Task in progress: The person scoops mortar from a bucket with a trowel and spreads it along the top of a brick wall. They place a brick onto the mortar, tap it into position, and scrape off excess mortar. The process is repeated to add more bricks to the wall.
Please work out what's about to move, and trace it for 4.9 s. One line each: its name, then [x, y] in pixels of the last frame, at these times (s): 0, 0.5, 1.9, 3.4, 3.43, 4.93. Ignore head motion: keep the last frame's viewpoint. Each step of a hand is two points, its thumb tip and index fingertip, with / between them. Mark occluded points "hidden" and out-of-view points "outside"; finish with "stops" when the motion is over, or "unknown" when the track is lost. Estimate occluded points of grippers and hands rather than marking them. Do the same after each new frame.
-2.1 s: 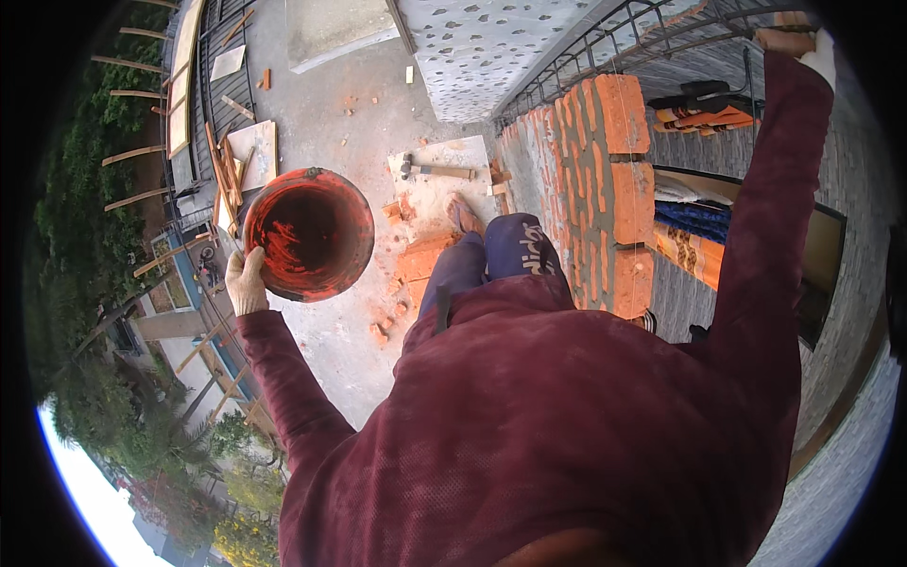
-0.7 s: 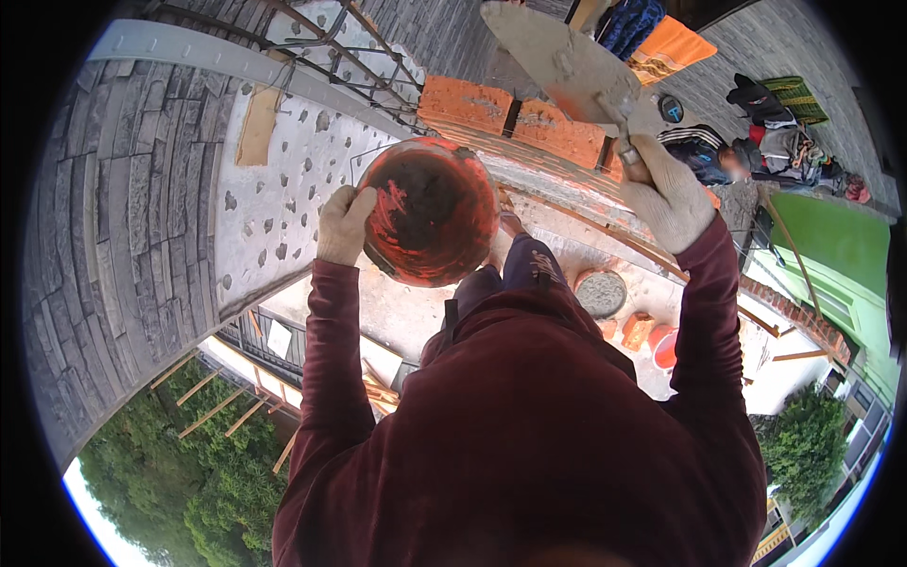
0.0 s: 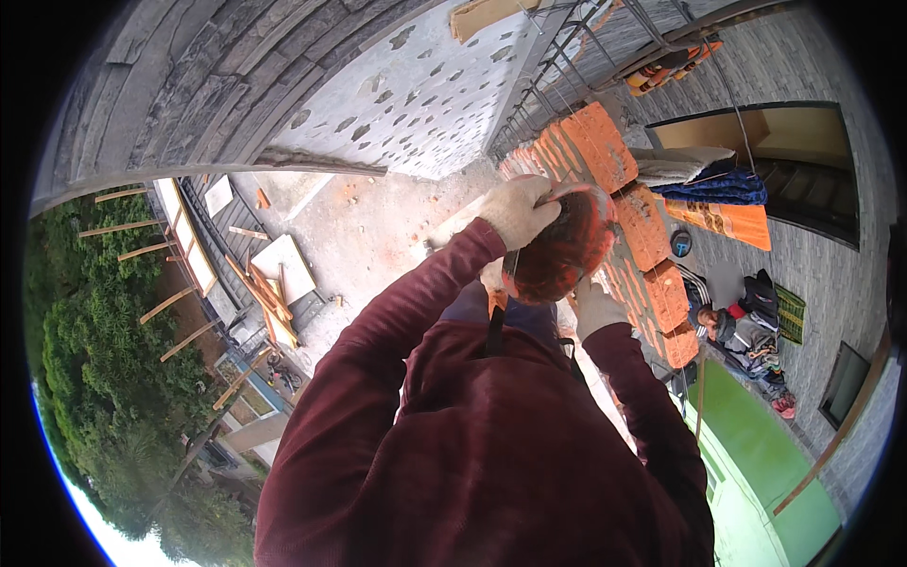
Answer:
orange mortar-stained plastic bucket: [558, 244] [532, 225] [710, 307] [746, 370] [740, 372] [723, 347]
steel trowel with wooden handle: hidden hidden [706, 245] [724, 369] [723, 371] [669, 431]
left hand: [558, 211]/[544, 206] [522, 184]/[507, 183] [763, 224]/[745, 217] [792, 409]/[797, 406] [788, 406]/[793, 402] [788, 359]/[777, 342]
right hand: [583, 305]/[590, 280] [579, 300]/[580, 273] [642, 309]/[649, 301] [700, 410]/[683, 390] [697, 412]/[680, 392] [611, 457]/[637, 454]

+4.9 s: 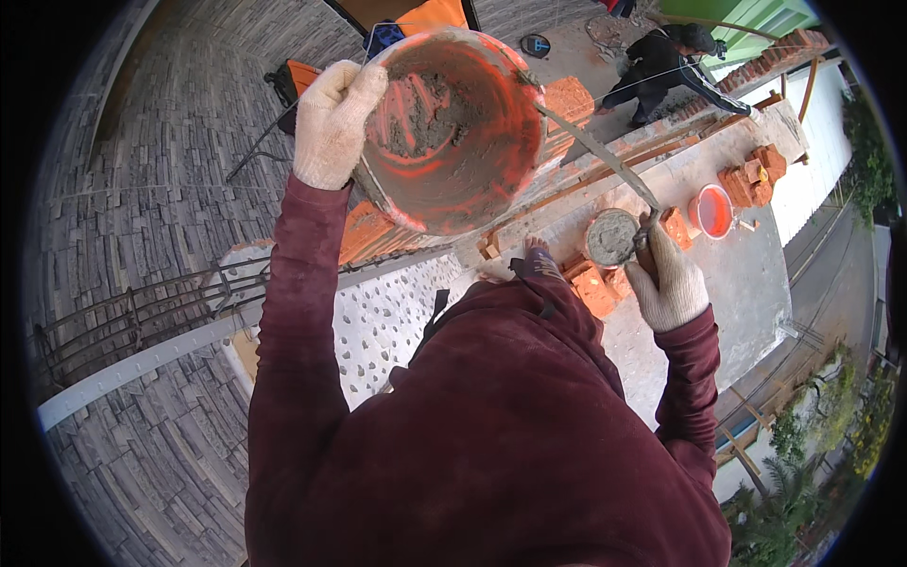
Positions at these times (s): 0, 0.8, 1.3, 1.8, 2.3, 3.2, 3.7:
orange mortar-stained plastic bucket: [451, 130] [463, 121] [456, 134] [481, 152] [467, 140] [500, 45] [603, 71]
steel trowel with wooden handle: [612, 164] [498, 133] [495, 81] [477, 182] [474, 188] [632, 257] [614, 251]
left hand: [376, 71]/[375, 94] [395, 51]/[371, 77] [438, 69]/[392, 88] [479, 102]/[453, 101] [391, 100]/[391, 118] [443, 23]/[454, 23] [464, 113]/[501, 127]
right hand: [633, 266]/[642, 220] [572, 192]/[559, 141] [540, 181]/[553, 147] [526, 239]/[524, 239] [548, 261]/[503, 256] [614, 279]/[618, 277] [604, 273]/[606, 267]

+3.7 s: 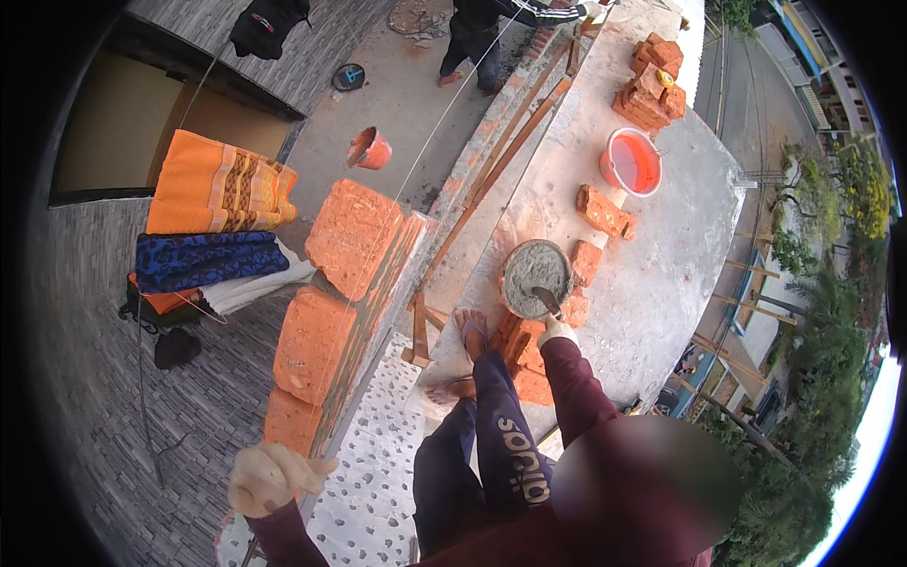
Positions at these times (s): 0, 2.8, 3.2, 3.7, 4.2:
right hand: [548, 331]/[547, 319] [552, 225]/[547, 223] [556, 148]/[547, 162] [521, 187]/[517, 193] [501, 337]/[499, 337]

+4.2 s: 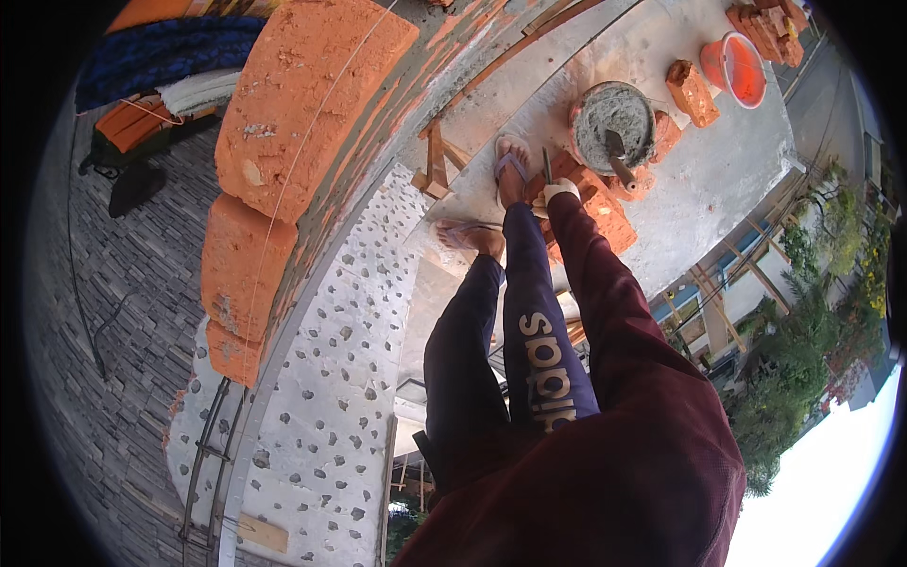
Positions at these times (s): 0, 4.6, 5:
right hand: [548, 183]/[544, 182] [400, 403]/[406, 385] [632, 219]/[633, 217]

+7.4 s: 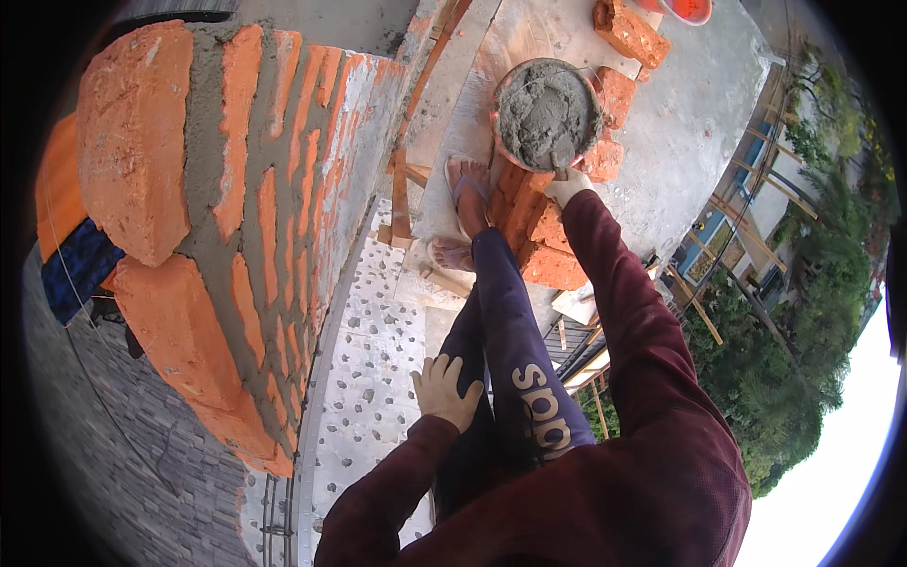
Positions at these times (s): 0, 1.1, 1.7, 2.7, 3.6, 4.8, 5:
steel trowel with wooden handle: [561, 152] [554, 265] hidden [118, 333] [124, 285] [238, 293] [287, 199]
right hand: [549, 187]/[551, 184] [664, 323]/[667, 298] unknown

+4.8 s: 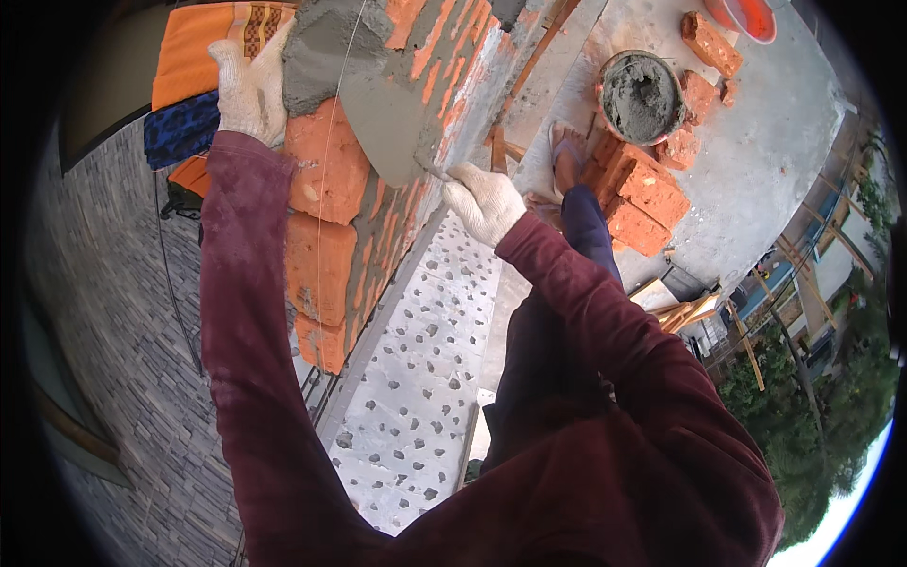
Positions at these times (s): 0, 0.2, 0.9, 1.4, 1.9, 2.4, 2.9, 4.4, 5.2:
steel trowel with wooden handle: [388, 130] [438, 89] outside [251, 85] hidden [711, 140] [683, 88] [282, 161] [355, 187]
left hand: [208, 41]/[300, 24] [208, 44]/[293, 23] [324, 409]/[354, 346] [448, 432]/[467, 409] [430, 458]/[394, 475] [424, 484]/[391, 496] [530, 353]/[497, 323] [500, 378]/[494, 368] [490, 389]/[493, 374]
right hand: [443, 191]/[449, 182] [476, 136]/[478, 135] outside [257, 14]/[258, 8] unknown

